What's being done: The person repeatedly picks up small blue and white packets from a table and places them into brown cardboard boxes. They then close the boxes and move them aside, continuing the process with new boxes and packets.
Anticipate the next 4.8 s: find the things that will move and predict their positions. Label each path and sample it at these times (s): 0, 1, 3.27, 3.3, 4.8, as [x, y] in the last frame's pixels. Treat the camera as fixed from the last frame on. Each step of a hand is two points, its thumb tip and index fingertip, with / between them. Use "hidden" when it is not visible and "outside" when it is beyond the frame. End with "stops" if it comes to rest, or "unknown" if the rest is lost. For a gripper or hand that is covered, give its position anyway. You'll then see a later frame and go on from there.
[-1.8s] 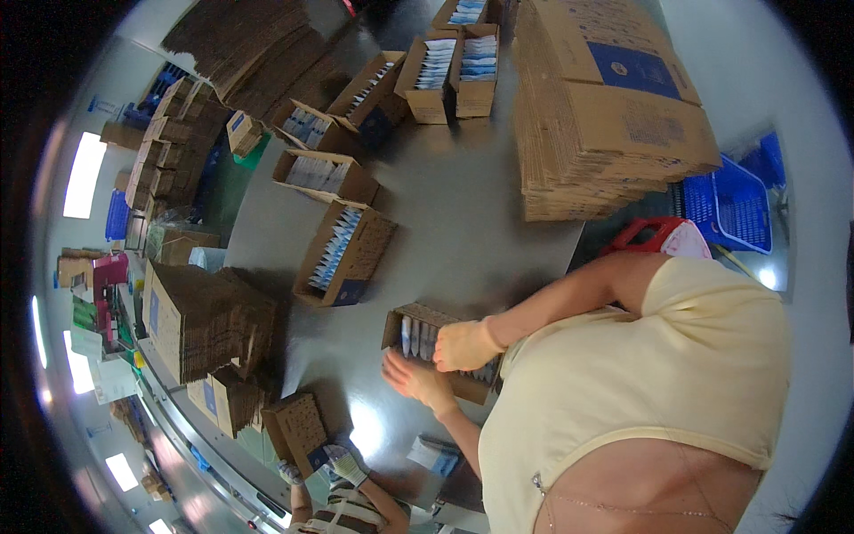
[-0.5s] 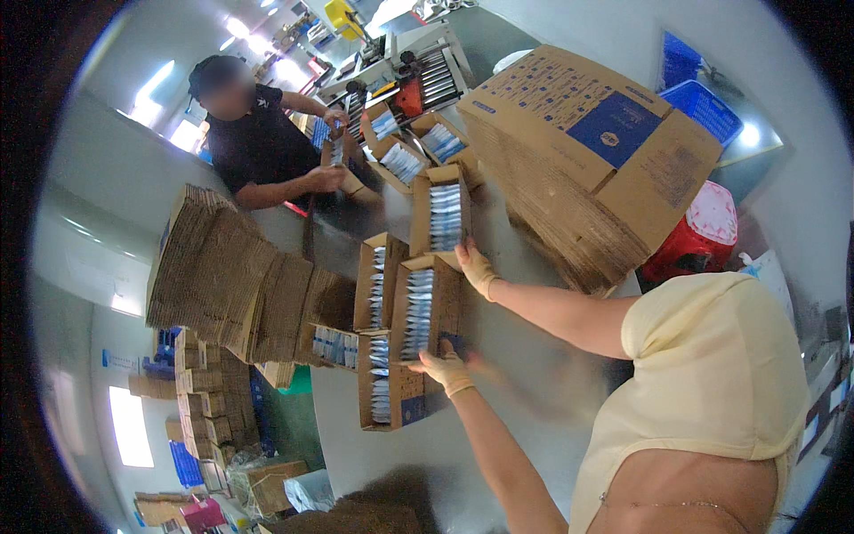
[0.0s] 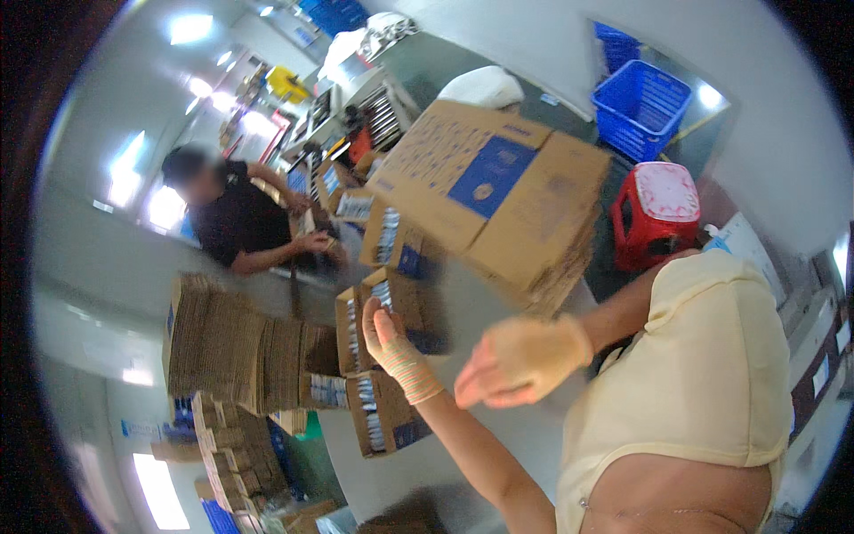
brown cardboard box with blue label: [487, 187] [411, 472] [565, 445] [573, 449] [559, 461]
left hand: [385, 302]/[385, 289] [449, 501]/[445, 480] [582, 454]/[583, 449] [579, 459]/[582, 456] [578, 461]/[565, 487]
right hand: [490, 384]/[463, 370] [472, 398]/[430, 372] [604, 398]/[603, 399] [605, 402]/[604, 401] [608, 416]/[606, 414]

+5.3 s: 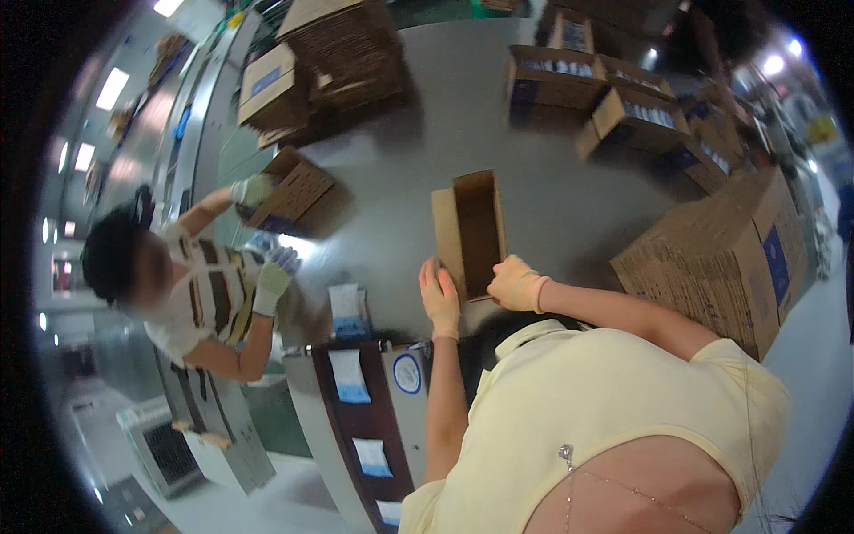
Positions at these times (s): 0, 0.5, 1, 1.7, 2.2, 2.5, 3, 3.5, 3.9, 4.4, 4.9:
bunch of blue and white packets: hidden hidden hidden hidden hidden hidden [375, 468] [361, 402] [354, 305] [332, 283] [426, 258]
left hand: [444, 273]/[432, 261] [436, 371]/[416, 366] [435, 370]/[415, 365] [436, 368]/[416, 364] [435, 369]/[415, 365] [434, 370]/[414, 365] [432, 372]/[414, 369] [358, 393]/[342, 393] [359, 298]/[346, 303] [342, 276]/[318, 276] [436, 242]/[435, 239]

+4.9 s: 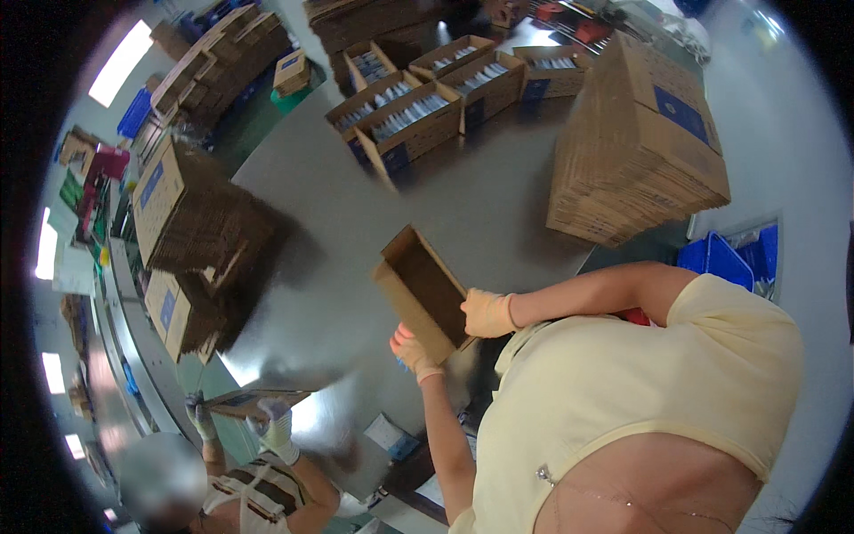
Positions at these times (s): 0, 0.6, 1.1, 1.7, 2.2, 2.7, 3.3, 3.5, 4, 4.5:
brown cardboard box with blue label: [424, 294] [431, 285] [437, 288] [424, 307] [424, 310] [429, 300] [436, 295] [440, 280] [424, 292] [425, 300]
bunch of blue and white packets: [404, 350] [416, 304] [441, 309] [457, 316] stops
bunch of blue and white packets: hidden hidden hidden [382, 439] [382, 439] [411, 355] [403, 297] [432, 285] [442, 301] [432, 277]
left hand: [401, 329]/[399, 327] [434, 313]/[406, 300] [425, 289]/[416, 280] [445, 341]/[435, 330] [354, 463]/[353, 459] [411, 370]/[390, 362] [418, 308]/[391, 295] [435, 308]/[401, 285] [438, 276]/[431, 277] [470, 518]/[459, 524]
right hand: [485, 327]/[486, 322] [475, 333]/[472, 329] [470, 333]/[471, 333] [484, 322]/[483, 321] [493, 321]/[490, 321] [491, 326]/[491, 324] [484, 331]/[480, 329] [484, 330]/[480, 327] [479, 324]/[478, 324] [483, 315]/[479, 311]

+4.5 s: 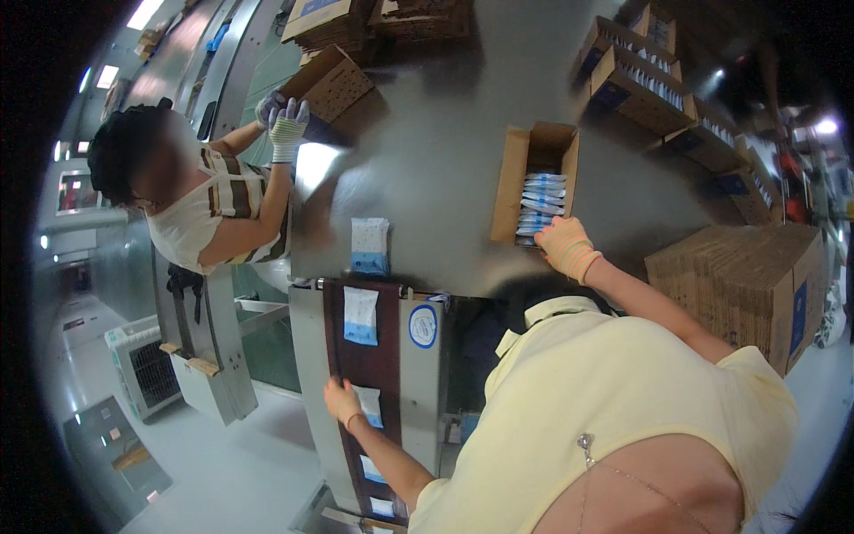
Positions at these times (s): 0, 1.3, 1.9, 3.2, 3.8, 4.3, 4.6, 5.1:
brown cardboard box with blue label: [538, 187] [530, 185] [549, 166] hidden [743, 188] stops
brown cardboard box with blue label: [798, 296] [798, 296] [798, 296] [816, 286] [578, 157] [539, 196] [522, 163] [525, 195]
bunch of blue and white packets: [366, 405] [488, 130] [563, 146] hidden hidden hidden hidden hidden
left hand: [351, 379]/[337, 375] [497, 157]/[494, 136] [499, 181]/[488, 155] [809, 254]/[807, 205] [488, 180]/[491, 184] [515, 203]/[507, 196] [499, 202]/[497, 187] [553, 177]/[557, 154]
right hand: [547, 250]/[547, 245] [539, 251]/[538, 249] [550, 239]/[556, 238] [771, 328]/[791, 359] [560, 203]/[567, 195] [566, 225]/[560, 208] [570, 225]/[588, 187] [537, 266]/[532, 250]

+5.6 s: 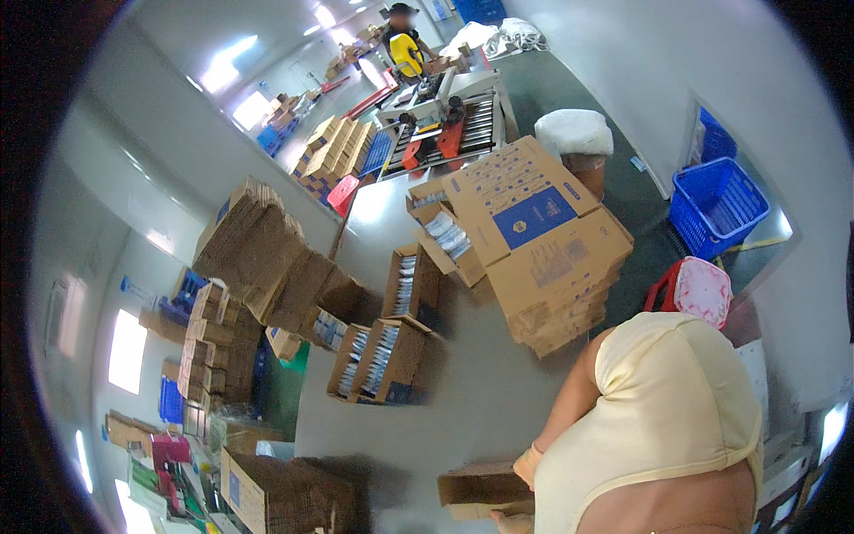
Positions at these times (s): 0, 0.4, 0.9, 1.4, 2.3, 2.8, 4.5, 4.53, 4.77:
brown cardboard box with blue label: [490, 491] [491, 476] [495, 460] [493, 449] stops
left hand: [484, 467]/[460, 469] [503, 488]/[479, 490] [582, 519]/[562, 526] [592, 521]/[570, 525] stops
right hand: [545, 481]/[538, 480] [547, 471]/[543, 470] [548, 462]/[544, 462] stops

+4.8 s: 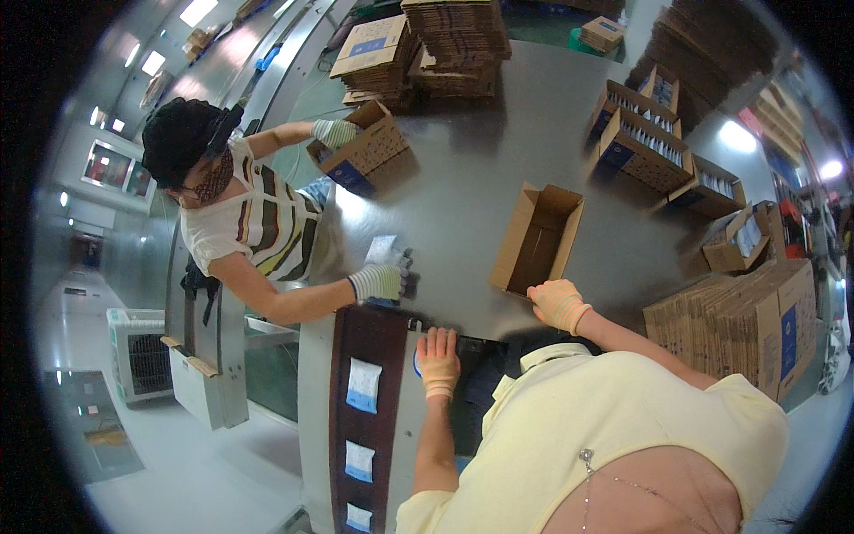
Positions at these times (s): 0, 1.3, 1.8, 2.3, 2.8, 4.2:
brown cardboard box with blue label: [538, 242] [536, 242] [535, 247] [538, 244] [532, 241] [518, 232]
bunch of blue and white packets: hidden [356, 458] [354, 368] [404, 274] [363, 303] [517, 256]
left hand: [453, 353]/[452, 331] [419, 363]/[409, 344] [355, 370]/[344, 365] [406, 283]/[390, 267] [373, 311]/[367, 295] [519, 273]/[512, 244]
right hand: [538, 308]/[541, 300] [542, 308]/[542, 298] [539, 310]/[540, 306] [537, 309]/[536, 305] [535, 307]/[533, 302] [523, 310]/[521, 305]

